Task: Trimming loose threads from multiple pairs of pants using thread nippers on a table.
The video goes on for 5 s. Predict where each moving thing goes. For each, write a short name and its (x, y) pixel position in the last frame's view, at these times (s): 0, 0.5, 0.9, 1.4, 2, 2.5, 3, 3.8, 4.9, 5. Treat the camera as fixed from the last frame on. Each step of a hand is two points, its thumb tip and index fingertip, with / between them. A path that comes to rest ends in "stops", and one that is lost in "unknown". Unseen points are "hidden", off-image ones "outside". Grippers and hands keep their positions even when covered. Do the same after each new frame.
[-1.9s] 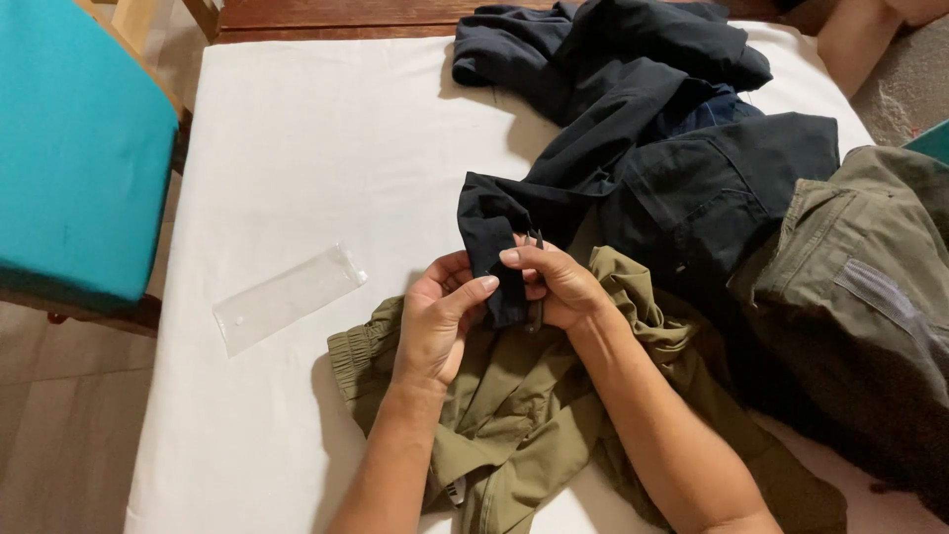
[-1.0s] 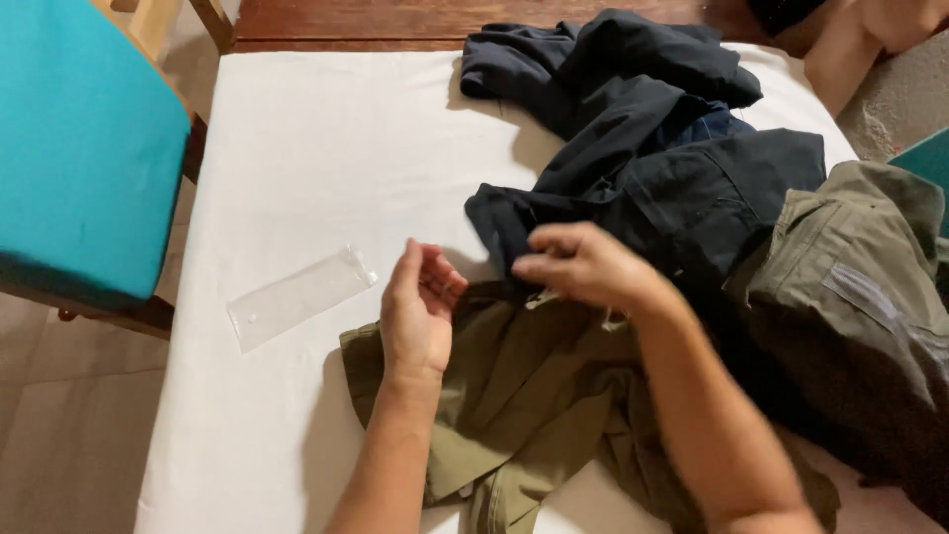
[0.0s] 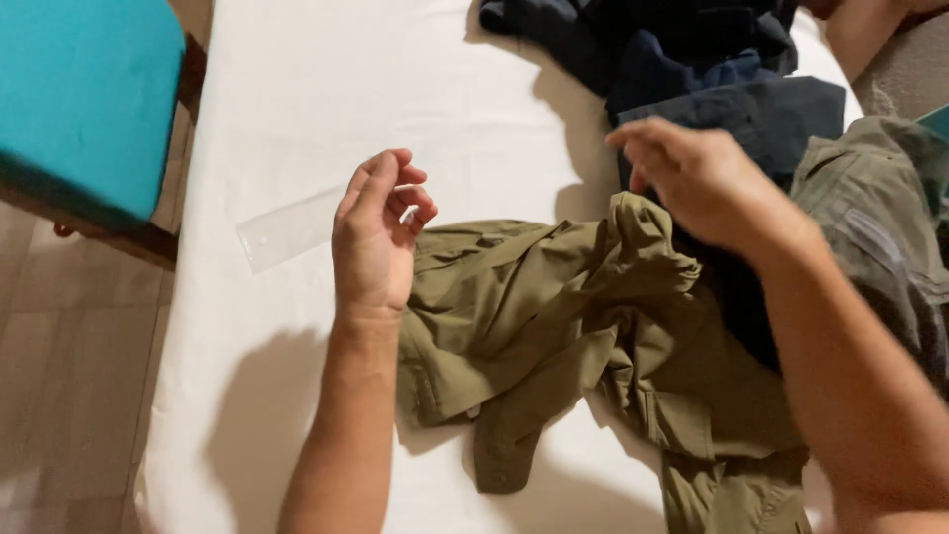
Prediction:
olive green elastic-waist pants: (593, 326) (593, 326) (580, 338) (586, 337) (571, 335) (517, 309) (538, 283) (523, 314) (503, 282) (498, 276)
thread nippers: (553, 297) (548, 333) (506, 349) (462, 398) (629, 184) (645, 377) (637, 311) (628, 237) (523, 282) (523, 285)
left hand: (392, 164)/(407, 163) (376, 386)/(354, 359) (427, 349)/(408, 331) (479, 295)/(473, 284) (520, 366)/(515, 313) (400, 149)/(406, 142) unknown
right hand: (637, 148)/(616, 142) (525, 336)/(521, 341) (495, 346)/(489, 370) (460, 421)/(459, 438) (610, 177)/(600, 188) (595, 383)/(630, 388) outside (590, 237)/(620, 221) (528, 269)/(511, 269) (518, 262)/(502, 279)

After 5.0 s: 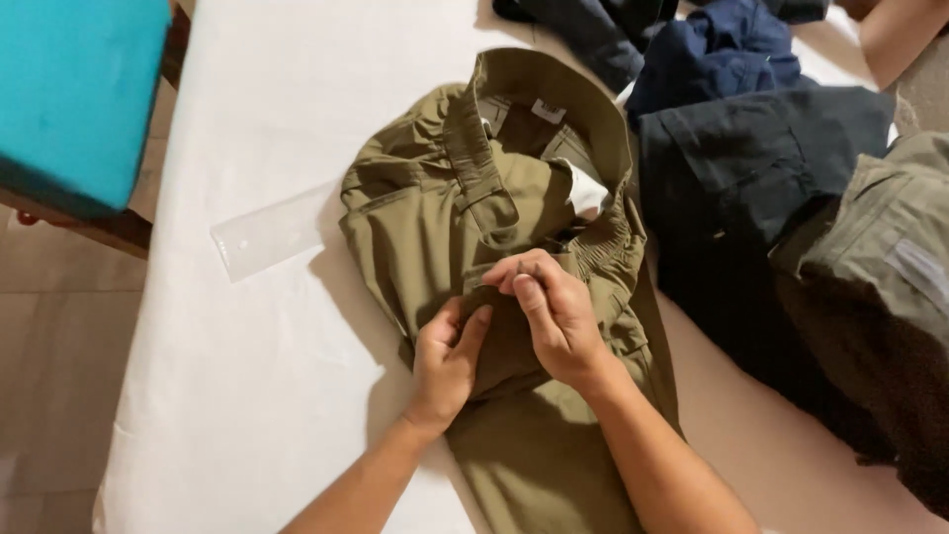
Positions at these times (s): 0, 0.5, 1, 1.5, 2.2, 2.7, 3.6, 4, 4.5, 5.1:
thread nippers: (528, 304) (529, 295) (522, 289) (525, 294) (501, 339) (497, 328) (504, 323) (502, 319) (504, 315) (518, 303)
left hand: (486, 300)/(490, 325) (476, 306)/(472, 328) (479, 315)/(474, 330) (469, 306)/(473, 307) (461, 311)/(466, 314) (461, 312)/(470, 309) (463, 308)/(469, 307) (462, 309)/(470, 307) (464, 305)/(467, 309) (465, 313)/(473, 316)
right hand: (524, 278)/(505, 295) (520, 264)/(516, 294) (510, 266)/(497, 289) (518, 259)/(497, 274) (470, 328)/(491, 349) (472, 321)/(501, 349) (474, 318)/(498, 348) (471, 321)/(500, 349) (476, 310)/(495, 333) (476, 312)/(481, 298)

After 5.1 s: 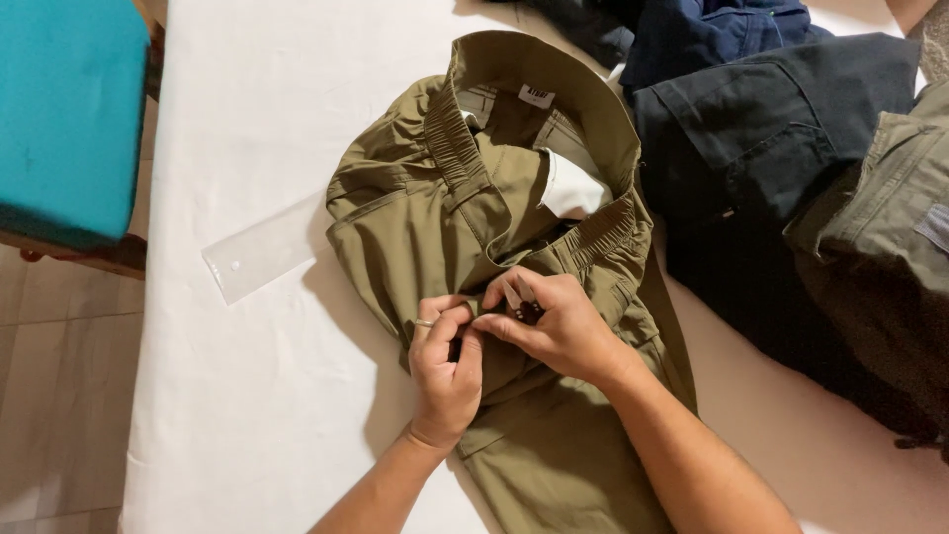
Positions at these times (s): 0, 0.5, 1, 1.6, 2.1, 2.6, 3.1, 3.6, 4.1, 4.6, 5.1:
thread nippers: (523, 306) (554, 282) (529, 304) (524, 309) (528, 314) (542, 298) (523, 309) (525, 320) (512, 359) (620, 251) (630, 250)
left hand: (470, 319)/(478, 322) (473, 315)/(478, 322) (484, 330)/(489, 325) (486, 327)/(496, 333) (489, 329)/(495, 336) (478, 319)/(483, 330) (487, 325)/(496, 328) (487, 328)/(491, 324) (482, 324)/(483, 322) (477, 309)/(465, 334) (493, 339)/(497, 293)
right hand: (480, 318)/(484, 303) (517, 277)/(520, 280) (498, 331)/(532, 299) (497, 314)/(525, 306) (500, 318)/(529, 312) (510, 311)/(552, 305) (495, 317)/(530, 305) (493, 324)/(537, 321) (479, 391)/(507, 360) (591, 266)/(604, 260) (586, 267)/(621, 251)

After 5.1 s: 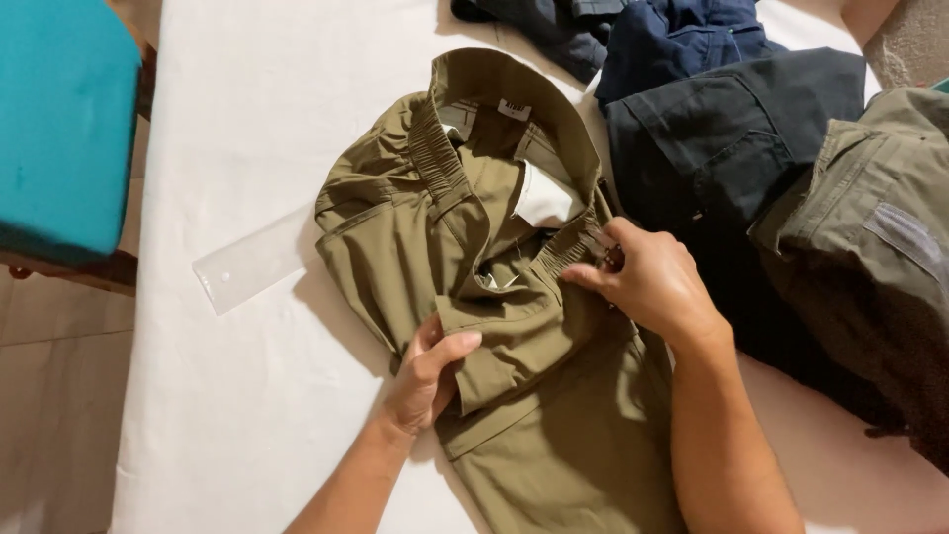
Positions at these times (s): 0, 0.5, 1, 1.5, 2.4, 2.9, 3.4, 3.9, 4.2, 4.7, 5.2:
thread nippers: (608, 255) (530, 273) (555, 254) (579, 236) (558, 242) (535, 271) (528, 281) stops
left hand: (478, 345)/(482, 300) (529, 408)/(497, 411) (443, 312)/(440, 300) (446, 292)/(450, 321) (517, 282)/(494, 261) (491, 249)/(489, 257) stops
right hand: (567, 273)/(600, 257) (514, 283)/(507, 263) (587, 248)/(560, 246) (567, 208)/(553, 241) (550, 226)/(541, 246) (508, 272)/(523, 289) stops

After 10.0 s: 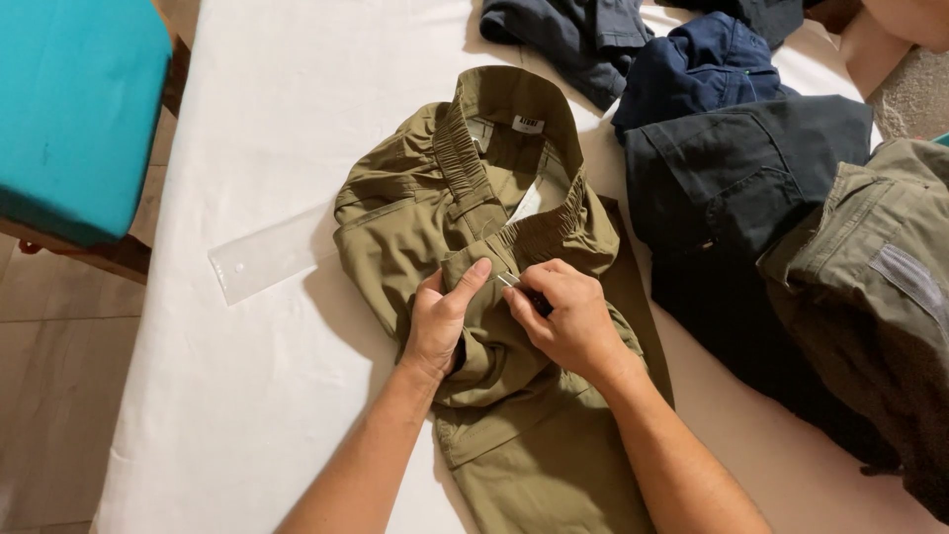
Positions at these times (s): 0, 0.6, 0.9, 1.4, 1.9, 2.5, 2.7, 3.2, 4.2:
thread nippers: (531, 297) (536, 290) (560, 272) (536, 294) (527, 301) stops
right hand: (512, 289)/(528, 304) (516, 281)/(530, 295) (540, 257)/(540, 278) (509, 285)/(524, 302) stops

